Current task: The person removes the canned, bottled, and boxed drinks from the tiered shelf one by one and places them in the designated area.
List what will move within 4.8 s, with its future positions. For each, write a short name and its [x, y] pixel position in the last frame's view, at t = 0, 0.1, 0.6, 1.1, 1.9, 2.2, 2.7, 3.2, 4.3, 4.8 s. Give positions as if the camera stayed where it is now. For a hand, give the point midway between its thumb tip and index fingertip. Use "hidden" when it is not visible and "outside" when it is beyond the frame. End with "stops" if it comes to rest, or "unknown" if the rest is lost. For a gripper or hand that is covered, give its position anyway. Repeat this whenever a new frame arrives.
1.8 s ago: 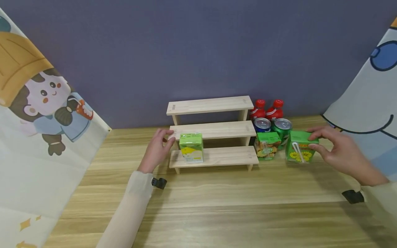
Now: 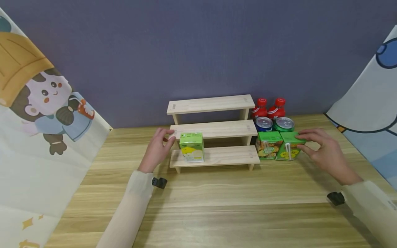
green drink carton with straw: [290, 146] [290, 146] [286, 153] stops
light green and yellow drink carton: [192, 147] [192, 147] [192, 147] [192, 147] [192, 147] [192, 147] [192, 151] [193, 152] [259, 123] [327, 120]
right hand: [301, 144] [301, 143] [302, 142] [282, 140] [225, 149] [203, 150] [192, 152] [194, 151] [269, 123] [344, 114]

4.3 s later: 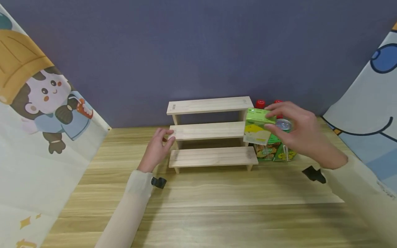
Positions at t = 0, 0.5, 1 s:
light green and yellow drink carton: [259, 126] [327, 124] [319, 145]
right hand: [270, 126] [345, 118] [334, 142]

